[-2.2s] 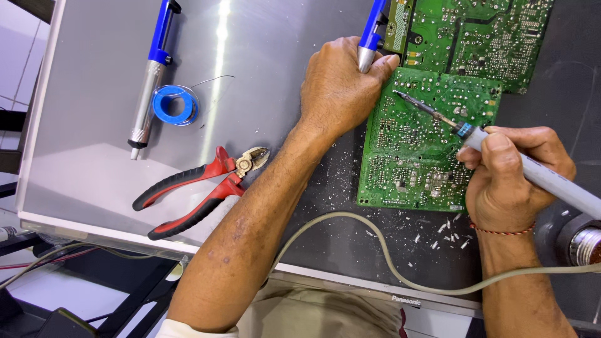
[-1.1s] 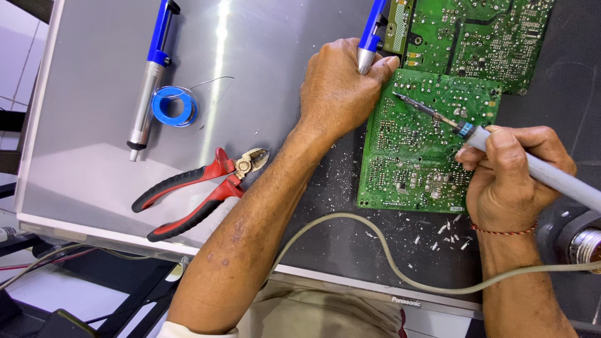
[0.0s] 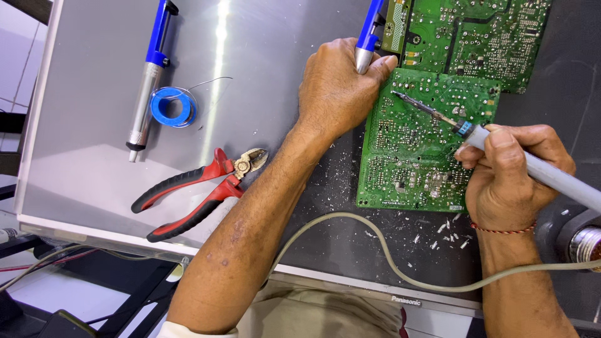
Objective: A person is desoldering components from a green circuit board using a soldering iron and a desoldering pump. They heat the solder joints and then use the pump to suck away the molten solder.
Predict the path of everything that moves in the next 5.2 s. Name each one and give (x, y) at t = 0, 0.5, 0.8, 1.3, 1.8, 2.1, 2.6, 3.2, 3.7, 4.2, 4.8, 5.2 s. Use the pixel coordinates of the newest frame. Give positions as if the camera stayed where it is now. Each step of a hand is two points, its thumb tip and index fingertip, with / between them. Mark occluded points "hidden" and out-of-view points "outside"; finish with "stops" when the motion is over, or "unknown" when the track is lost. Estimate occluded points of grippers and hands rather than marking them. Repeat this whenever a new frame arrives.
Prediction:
blue and silver desoldering pump: (363, 54) (364, 56) (363, 55) (364, 55) (363, 54) (360, 50) (358, 26) (357, 6) outside (373, 31) (382, 35) (385, 38)
left hand: (393, 60)/(372, 78) (392, 60)/(373, 79) (392, 61)/(372, 78) (393, 60)/(371, 79) (394, 58)/(374, 80) (394, 52)/(373, 68) outside outside/(386, 5) outside outside (405, 3)/(401, 14) (419, 15)/(408, 24)
right hand: (499, 134)/(502, 141) (497, 136)/(500, 144) (497, 133)/(497, 144) (497, 133)/(501, 142) (500, 133)/(497, 141) (497, 133)/(500, 145) (494, 130)/(487, 137) (494, 129)/(487, 136) (492, 130)/(483, 134) (494, 132)/(489, 139) stops

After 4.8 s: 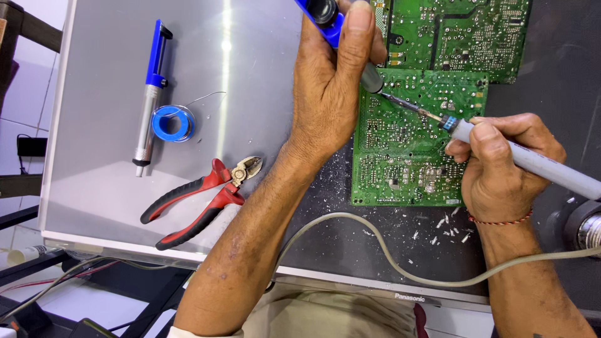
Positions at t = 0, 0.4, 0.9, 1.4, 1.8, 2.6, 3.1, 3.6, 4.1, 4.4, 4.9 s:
grey soldering iron: (493, 144) (493, 144) (493, 144) (499, 145) (506, 142) (488, 139) (489, 139) (488, 141) stops
blue and silver desoldering pump: (346, 45) (349, 48) (349, 48) (296, 31) (304, 39) (321, 44) (321, 44) (318, 46) (338, 65) stops
left hand: (359, 16)/(363, 24) (375, 25)/(371, 32) (374, 26)/(371, 35) outside/(327, 18) (303, 5)/(318, 12) (326, 9)/(340, 27) (324, 8)/(339, 29) (349, 20)/(332, 45) (364, 66)/(351, 77) stops
right hand: (483, 126)/(479, 133) (482, 125)/(476, 131) (481, 124)/(477, 129) (488, 128)/(486, 132) (498, 124)/(499, 131) (478, 125)/(476, 122) (477, 124)/(477, 121) (474, 125)/(475, 123) (467, 129)/(473, 123) stops

